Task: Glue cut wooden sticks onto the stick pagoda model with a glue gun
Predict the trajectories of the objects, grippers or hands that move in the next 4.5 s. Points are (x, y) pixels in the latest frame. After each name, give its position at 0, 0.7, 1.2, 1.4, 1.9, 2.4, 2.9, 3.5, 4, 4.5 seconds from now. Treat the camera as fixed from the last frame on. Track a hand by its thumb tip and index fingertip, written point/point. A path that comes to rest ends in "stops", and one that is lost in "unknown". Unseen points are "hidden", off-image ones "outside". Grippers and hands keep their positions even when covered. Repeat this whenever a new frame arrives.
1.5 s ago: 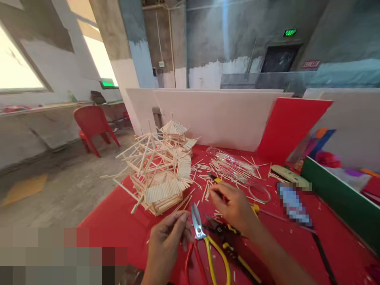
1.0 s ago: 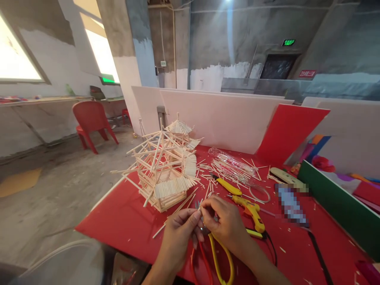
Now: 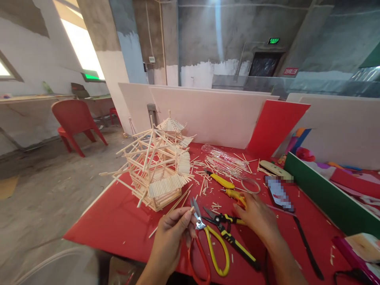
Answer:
yellow hot glue gun: (242, 198) (218, 197) (203, 197) (204, 197) (203, 198) (202, 201) (199, 204) (197, 194) (185, 183) (177, 181)
short cut wooden stick: (192, 209) (176, 207) (167, 207) (166, 206) (166, 206) (165, 206) (161, 209) (146, 211) (140, 211) (139, 207)
left hand: (195, 214)/(196, 213) (179, 210)/(180, 209) (168, 210)/(171, 210) (169, 211)/(170, 211) (168, 211)/(170, 210) (168, 210)/(169, 213) (162, 212)/(167, 216) (148, 214)/(154, 219) (143, 211)/(150, 213) (142, 206)/(148, 212)
right hand: (235, 204)/(237, 198) (214, 214)/(215, 208) (204, 211)/(204, 205) (203, 211)/(204, 204) (202, 211)/(204, 207) (197, 214)/(201, 214) (192, 215)/(195, 218) (192, 212)/(195, 210) (175, 199)/(189, 191) (172, 192)/(185, 182)

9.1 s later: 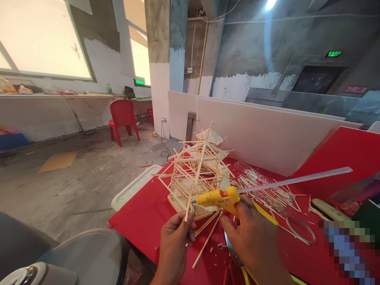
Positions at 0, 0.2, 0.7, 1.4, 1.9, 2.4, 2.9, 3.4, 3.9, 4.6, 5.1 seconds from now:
yellow hot glue gun: (223, 199) (222, 199) (224, 199) (225, 199) (225, 199) (225, 201) (224, 199) (255, 203) (312, 250) (302, 246) (302, 246)
left hand: (194, 213)/(193, 223) (194, 213)/(193, 223) (195, 214)/(193, 222) (195, 213)/(193, 218) stops
right hand: (228, 210)/(231, 200) (229, 211)/(231, 201) (230, 211)/(232, 201) (233, 212)/(232, 203) (232, 213)/(232, 202) (234, 214)/(232, 201) (231, 213)/(230, 200) (246, 218)/(250, 218) (310, 260)/(318, 267) (252, 234)/(245, 230) (207, 221)/(197, 214)

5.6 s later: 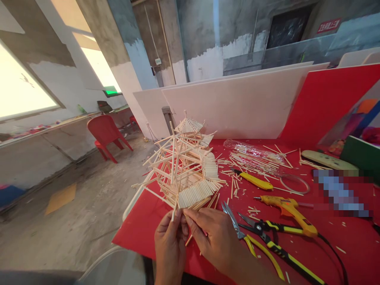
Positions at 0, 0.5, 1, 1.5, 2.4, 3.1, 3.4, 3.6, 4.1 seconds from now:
right hand: (190, 220)/(181, 217) (194, 227)/(185, 225) (204, 226)/(198, 227) (203, 226)/(197, 227) (203, 227)/(196, 228) (203, 228)/(197, 231) stops

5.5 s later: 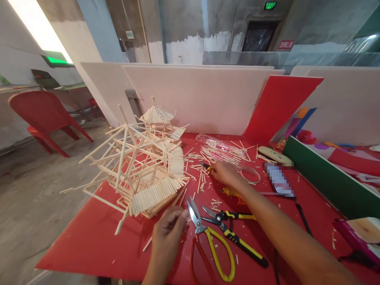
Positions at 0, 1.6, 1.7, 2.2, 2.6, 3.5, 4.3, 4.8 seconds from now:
short cut wooden stick: hidden hidden hidden hidden hidden hidden (186, 209) (163, 241)
left hand: (189, 212)/(190, 222) (191, 203)/(192, 222) (192, 204)/(192, 218) (194, 203)/(193, 203) (192, 203)/(191, 204) (194, 202)/(193, 202) (186, 205)/(188, 213) (168, 245)/(171, 240)

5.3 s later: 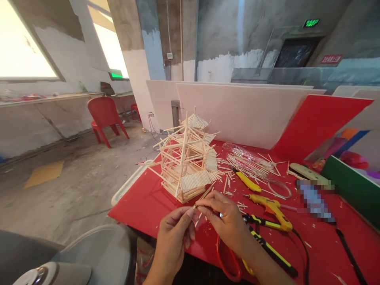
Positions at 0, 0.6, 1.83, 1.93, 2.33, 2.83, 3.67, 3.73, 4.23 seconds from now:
yellow hot glue gun: (272, 206) (272, 206) hidden hidden hidden (260, 196) (221, 193) (221, 193) (218, 195)
short cut wooden stick: (195, 207) (190, 208) (182, 207) (183, 208) (182, 209) (182, 205) stops
left hand: (195, 210)/(198, 214) (191, 208)/(195, 214) (185, 210)/(181, 205) (186, 211)/(181, 206) (185, 211)/(183, 213) (184, 205)/(186, 210) stops

